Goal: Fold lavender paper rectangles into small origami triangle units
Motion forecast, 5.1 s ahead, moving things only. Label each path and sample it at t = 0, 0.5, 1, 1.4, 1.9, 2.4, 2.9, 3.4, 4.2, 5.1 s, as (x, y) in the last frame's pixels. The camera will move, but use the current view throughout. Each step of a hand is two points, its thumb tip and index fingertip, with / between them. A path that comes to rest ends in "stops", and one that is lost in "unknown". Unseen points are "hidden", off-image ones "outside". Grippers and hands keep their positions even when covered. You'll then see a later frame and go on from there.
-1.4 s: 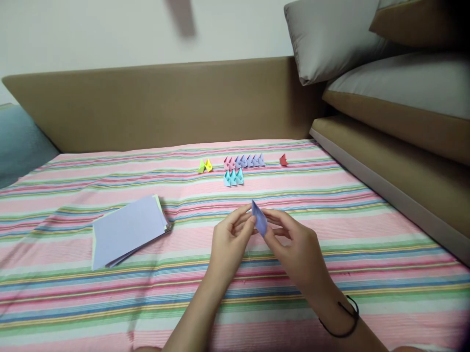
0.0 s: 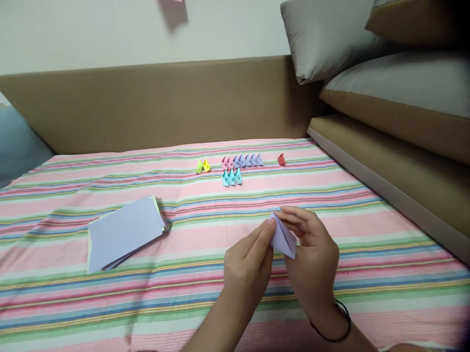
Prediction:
small folded lavender paper: (283, 237) (271, 229) (262, 226) (259, 228) (258, 228) (249, 229) (251, 227) (246, 218) (248, 225) (255, 236)
left hand: (264, 242)/(279, 220) (257, 230)/(272, 215) (266, 227)/(251, 206) (258, 225)/(254, 217) (257, 223)/(255, 218) (247, 215)/(248, 224) (254, 219)/(251, 223) (249, 215)/(241, 211) (258, 223)/(252, 220) (258, 225)/(255, 229)
right hand: (278, 228)/(282, 211) (277, 226)/(273, 215) (271, 226)/(263, 213) (269, 226)/(259, 214) (261, 230)/(259, 234) (259, 227)/(251, 238) (258, 236)/(254, 235) (263, 221)/(259, 228) (265, 221)/(263, 228) (266, 228)/(265, 235)

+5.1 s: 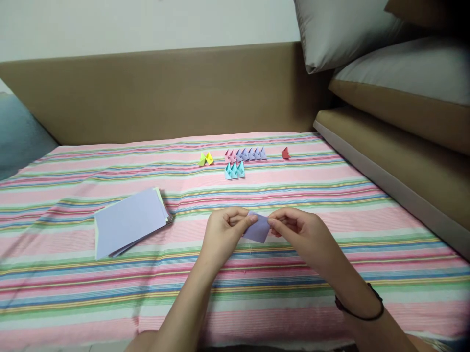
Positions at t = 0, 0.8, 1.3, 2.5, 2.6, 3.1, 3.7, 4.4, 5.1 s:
small folded lavender paper: (257, 228) (257, 229) (259, 232) (266, 210) (260, 210) (258, 214) (258, 212) (257, 210) (255, 216)
left hand: (261, 217)/(258, 221) (268, 226)/(263, 231) (265, 222)/(263, 234) (281, 233)/(272, 207) (274, 223)/(266, 212) (260, 213)/(256, 227) (255, 211)/(247, 215) (249, 206)/(245, 211) (247, 212)/(242, 221)
right hand: (269, 220)/(268, 227) (268, 221)/(269, 230) (265, 223)/(269, 230) (278, 208)/(278, 213) (272, 211)/(273, 215) (268, 214)/(267, 218) (267, 214)/(267, 219) (267, 213)/(267, 217) (264, 217)/(265, 223)

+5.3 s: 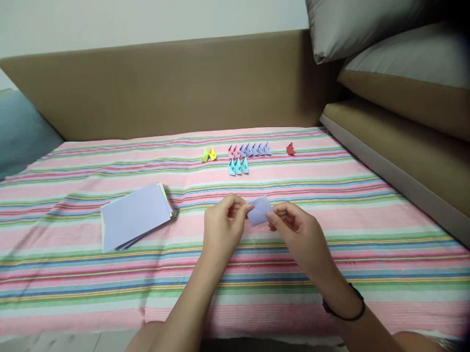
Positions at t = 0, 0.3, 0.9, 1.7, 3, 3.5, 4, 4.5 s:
small folded lavender paper: (258, 211) (257, 211) (258, 218) (275, 214) (274, 220) (276, 215) (274, 217) (275, 210)
left hand: (251, 205)/(247, 211) (263, 207)/(258, 200) (257, 203)/(261, 210) (268, 213)/(266, 207) (264, 216)/(267, 212) (267, 216)/(269, 212) (269, 216)/(266, 212) (274, 214)/(266, 212)
right hand: (267, 213)/(268, 218) (266, 213)/(267, 218) (262, 223)/(264, 227) (279, 210)/(276, 204) (274, 211)/(270, 208) (270, 219)/(270, 210) (281, 207)/(268, 210) (275, 209)/(273, 204)

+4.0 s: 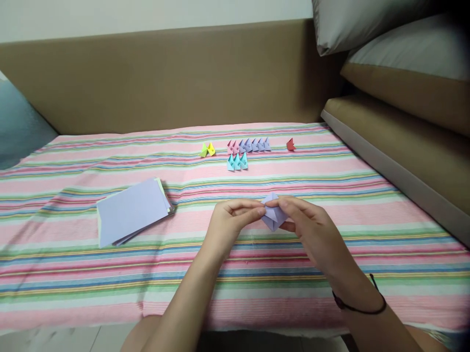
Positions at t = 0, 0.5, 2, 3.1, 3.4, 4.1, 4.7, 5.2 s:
left hand: (269, 212)/(265, 208) (274, 209)/(265, 207) (272, 208)/(268, 202) (267, 206)/(261, 205) (267, 206)/(255, 208) (265, 206)/(254, 207) stops
right hand: (281, 202)/(268, 205) (274, 204)/(272, 199) (279, 204)/(280, 207) (271, 213)/(269, 209) (271, 213)/(272, 211) (279, 204)/(280, 221) (270, 210)/(266, 213) (279, 204)/(292, 220)

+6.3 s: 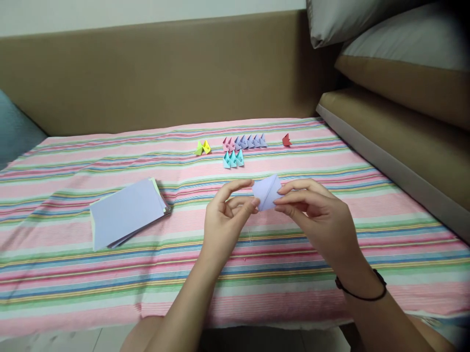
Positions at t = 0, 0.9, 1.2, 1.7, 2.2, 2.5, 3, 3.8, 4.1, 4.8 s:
small folded lavender paper: (267, 193) (268, 201) (268, 204) (267, 204) (276, 197) (269, 202) (261, 209) (263, 218) (261, 217) (259, 215)
left hand: (261, 201)/(252, 183) (264, 205)/(265, 202) (262, 208)/(265, 205) (265, 207)/(260, 204) (271, 205)/(265, 203) (261, 203)/(259, 203) (262, 201)/(255, 195) (268, 206)/(261, 203) (262, 204)/(257, 203) (261, 202)/(256, 202)
right hand: (280, 205)/(276, 205) (276, 199)/(271, 200) (272, 205)/(271, 199) (272, 202)/(269, 199) (274, 199)/(275, 195) (275, 200)/(272, 197) (271, 207)/(265, 210) (268, 208)/(271, 212) (264, 211)/(271, 204) (259, 210)/(258, 218)

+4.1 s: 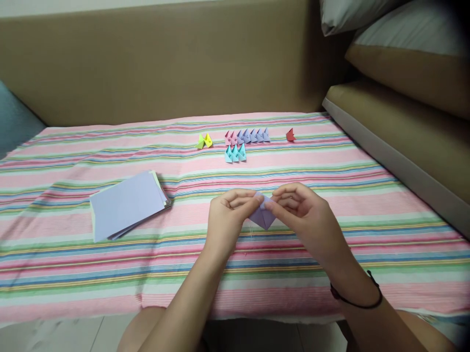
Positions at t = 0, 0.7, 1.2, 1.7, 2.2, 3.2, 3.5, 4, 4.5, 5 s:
small folded lavender paper: (264, 212) (261, 211) (262, 212) (257, 211) (258, 208) (258, 212) (262, 210) (269, 198) (278, 204) (263, 195)
left hand: (265, 199)/(259, 198) (264, 197)/(258, 197) (264, 200)/(258, 199) (261, 195)/(255, 196) (259, 193)/(254, 195) (261, 197)/(256, 196) (260, 196)/(257, 196) (262, 197)/(255, 195) (281, 231)/(278, 188) (259, 192)/(253, 182)
right hand: (267, 206)/(274, 199) (261, 206)/(260, 213) (258, 209)/(259, 216) (262, 205)/(253, 205) (267, 200)/(260, 200) (264, 202)/(256, 214) (262, 204)/(262, 209) (275, 196)/(273, 186) (281, 195)/(280, 187) (282, 194)/(270, 187)

